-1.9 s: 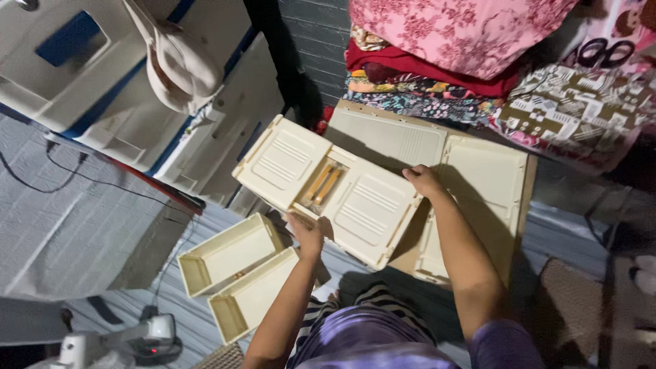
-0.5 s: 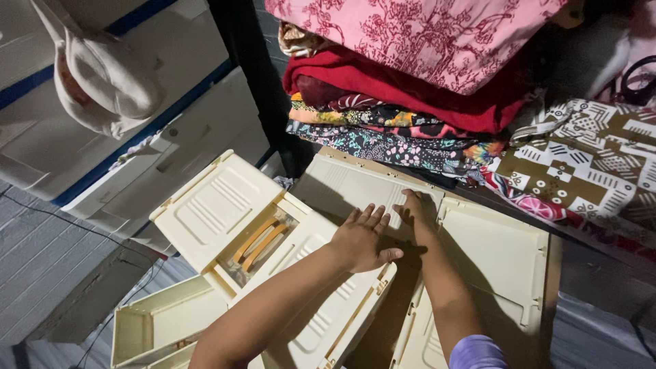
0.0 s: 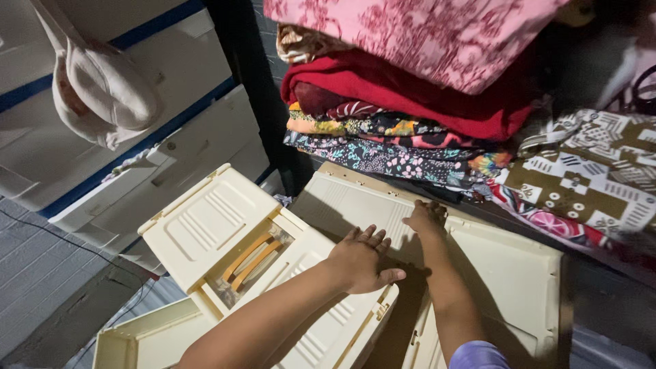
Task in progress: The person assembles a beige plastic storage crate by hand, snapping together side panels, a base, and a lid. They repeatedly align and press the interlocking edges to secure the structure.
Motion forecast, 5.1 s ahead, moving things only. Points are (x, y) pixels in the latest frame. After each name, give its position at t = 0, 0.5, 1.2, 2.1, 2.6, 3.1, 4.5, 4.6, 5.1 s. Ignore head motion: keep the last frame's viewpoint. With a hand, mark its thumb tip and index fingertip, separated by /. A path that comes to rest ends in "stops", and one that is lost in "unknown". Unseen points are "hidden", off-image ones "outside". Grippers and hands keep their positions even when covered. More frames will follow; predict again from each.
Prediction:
beige folding crate with orange handles: (266, 269) (272, 270) (266, 275) (261, 297) (253, 282) (235, 267) (229, 198) (229, 198) (266, 214)
long beige ribbed plastic panel: (364, 215) (362, 216) (381, 203) (231, 212) (175, 198) (185, 197) (126, 288) (130, 295) (173, 293)
left hand: (402, 276)/(385, 236) (402, 274)/(384, 242) (401, 271)/(397, 242) (224, 271)/(213, 247) (216, 269)/(209, 233) (131, 179)/(127, 182) (164, 305)/(160, 285) (159, 309)/(157, 289) (153, 302)/(166, 287)
right hand: (403, 222)/(419, 202) (396, 230)/(422, 207) (439, 166)/(468, 147) (358, 219)/(363, 229) (348, 226)/(359, 233) (354, 235)/(373, 241) (331, 237)/(331, 244) (317, 239)/(320, 241) (283, 258)/(282, 251)

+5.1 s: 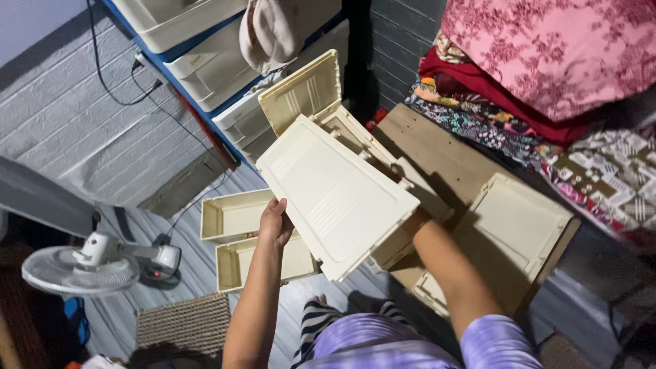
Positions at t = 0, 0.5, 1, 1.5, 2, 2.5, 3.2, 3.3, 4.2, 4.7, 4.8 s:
beige folding crate with orange handles: (359, 152) (360, 176) (350, 187) (368, 194) stops
long beige ribbed plastic panel: (334, 195) (339, 185) (348, 181) (357, 186) (367, 185) (368, 188) stops
left hand: (283, 199)/(288, 191) (293, 187)/(296, 182) (317, 192)/(313, 184) (328, 193)/(323, 188) (339, 197)/(334, 194) (346, 207)/(341, 204) (347, 217)/(354, 225) (348, 215)/(350, 221) (407, 190)/(409, 167) (394, 183)/(393, 156) (377, 175)/(370, 147)
right hand: (370, 186)/(368, 181) (431, 204)/(432, 196) (422, 231)/(423, 224) (366, 248)/(365, 224) (404, 246)/(401, 226) (423, 248)/(416, 217) (409, 246)/(406, 212) (400, 240)/(406, 204) (416, 188)/(440, 179) (413, 185)/(436, 175) (400, 177)/(422, 168)

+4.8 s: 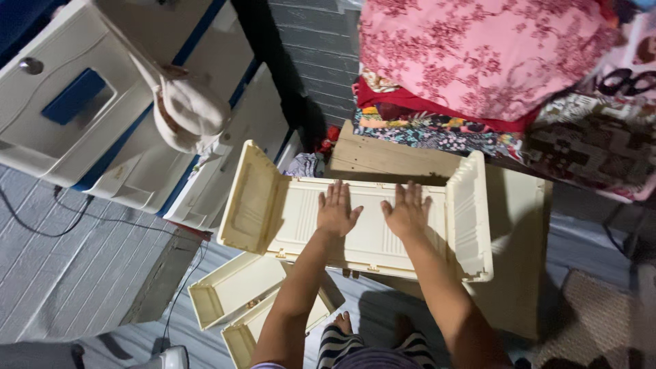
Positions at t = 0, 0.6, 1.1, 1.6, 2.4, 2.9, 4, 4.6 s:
beige folding crate with orange handles: (359, 225) (359, 225) (359, 225) (359, 225) (359, 225) (359, 225) (370, 223) (376, 218)
long beige ribbed plastic panel: (361, 221) (367, 227) (359, 221) (361, 224) (360, 223) (362, 207) (361, 182) (372, 172)
left hand: (360, 208)/(343, 183) (318, 206)/(300, 187) (339, 213)/(326, 190) (377, 228)/(365, 201) (304, 245)/(312, 228) (291, 224)/(295, 206) (261, 174)/(253, 148) (255, 175)/(262, 146)
right hand: (383, 202)/(400, 184) (323, 212)/(330, 190) (348, 206)/(362, 184) (382, 205)/(399, 186) (363, 274)/(348, 233) (362, 219)/(352, 211) (278, 169)/(273, 150) (267, 154)/(276, 148)

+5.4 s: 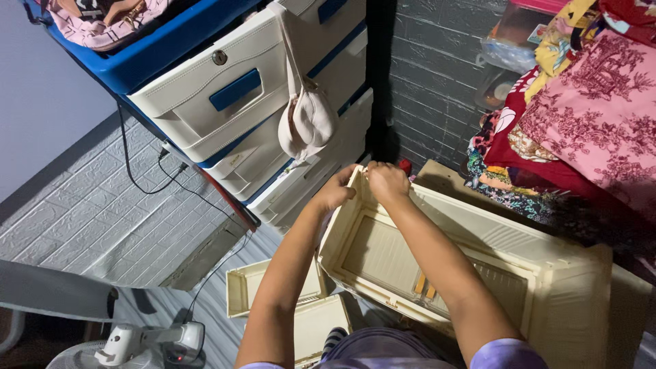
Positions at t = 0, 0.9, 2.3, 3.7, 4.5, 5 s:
beige folding crate with orange handles: (456, 269) (450, 273) (455, 276) (460, 273) (437, 257) (440, 260)
long beige ribbed plastic panel: (472, 225) (463, 220) (467, 220) (498, 240) (478, 220) (483, 225)
left hand: (352, 194)/(364, 169) (342, 175)/(363, 175) (342, 179)/(365, 191) (497, 299)/(509, 261) (577, 239)/(576, 232) (587, 244)/(577, 237)
right hand: (365, 172)/(375, 173) (362, 215)/(367, 186) (365, 218)/(364, 195) (643, 287)/outside (592, 257)/(591, 230) (598, 265)/(600, 240)

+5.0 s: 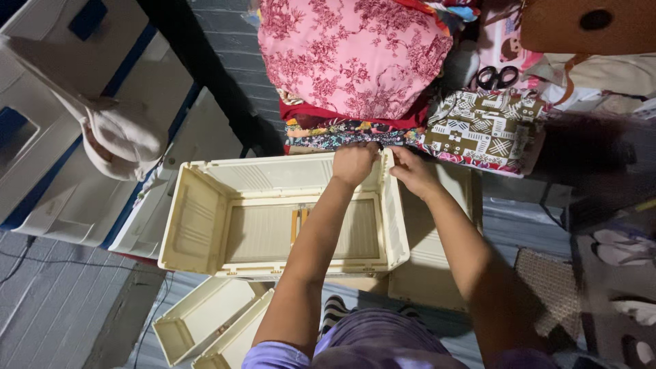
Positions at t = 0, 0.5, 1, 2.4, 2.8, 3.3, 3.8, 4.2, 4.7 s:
beige folding crate with orange handles: (292, 220) (291, 224) (290, 224) (288, 221) (283, 221) (292, 219) (280, 226) (293, 225) (290, 227)
left hand: (378, 157)/(370, 155) (378, 158)/(371, 157) (375, 167)/(379, 140) (385, 197)/(384, 179) (331, 211)/(331, 189) (297, 221)/(288, 202) (289, 235)/(255, 211) (279, 261)/(262, 237) (170, 272)/(153, 253)
right hand: (391, 170)/(388, 150) (390, 171)/(387, 152) (393, 170)/(390, 160) (390, 173)/(382, 176) (381, 187)/(387, 164) (336, 209)/(334, 183) (277, 231)/(263, 206) (216, 241)/(208, 208) (201, 259)/(203, 251)

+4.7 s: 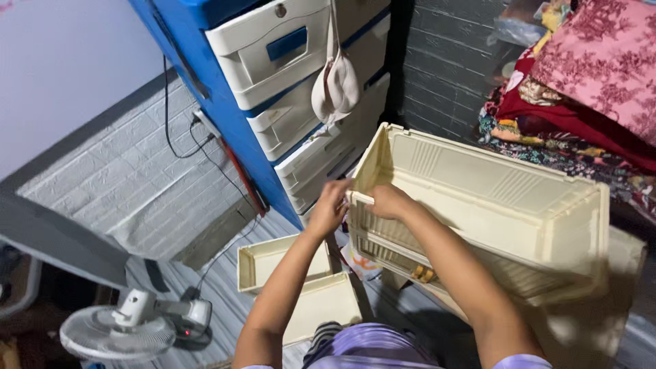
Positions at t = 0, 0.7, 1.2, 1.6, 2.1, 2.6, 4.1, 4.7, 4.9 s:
beige folding crate with orange handles: (477, 217) (471, 223) (470, 217) (470, 216) (469, 216) (476, 218) (470, 204) (474, 218) (474, 215)
left hand: (347, 206)/(348, 182) (347, 202)/(354, 181) (350, 201)/(349, 186) (352, 204)/(346, 202) (351, 206)/(350, 202) (355, 213)/(352, 205) (413, 211)/(417, 188) (552, 290)/(561, 278) (561, 288)/(557, 282)
right hand: (367, 208)/(368, 203) (357, 209)/(365, 205) (363, 208)/(367, 203) (361, 213)/(364, 208) (361, 215)/(361, 208) (371, 217)/(370, 220) (451, 225)/(451, 198) (604, 269)/(606, 251) (598, 264)/(599, 247)

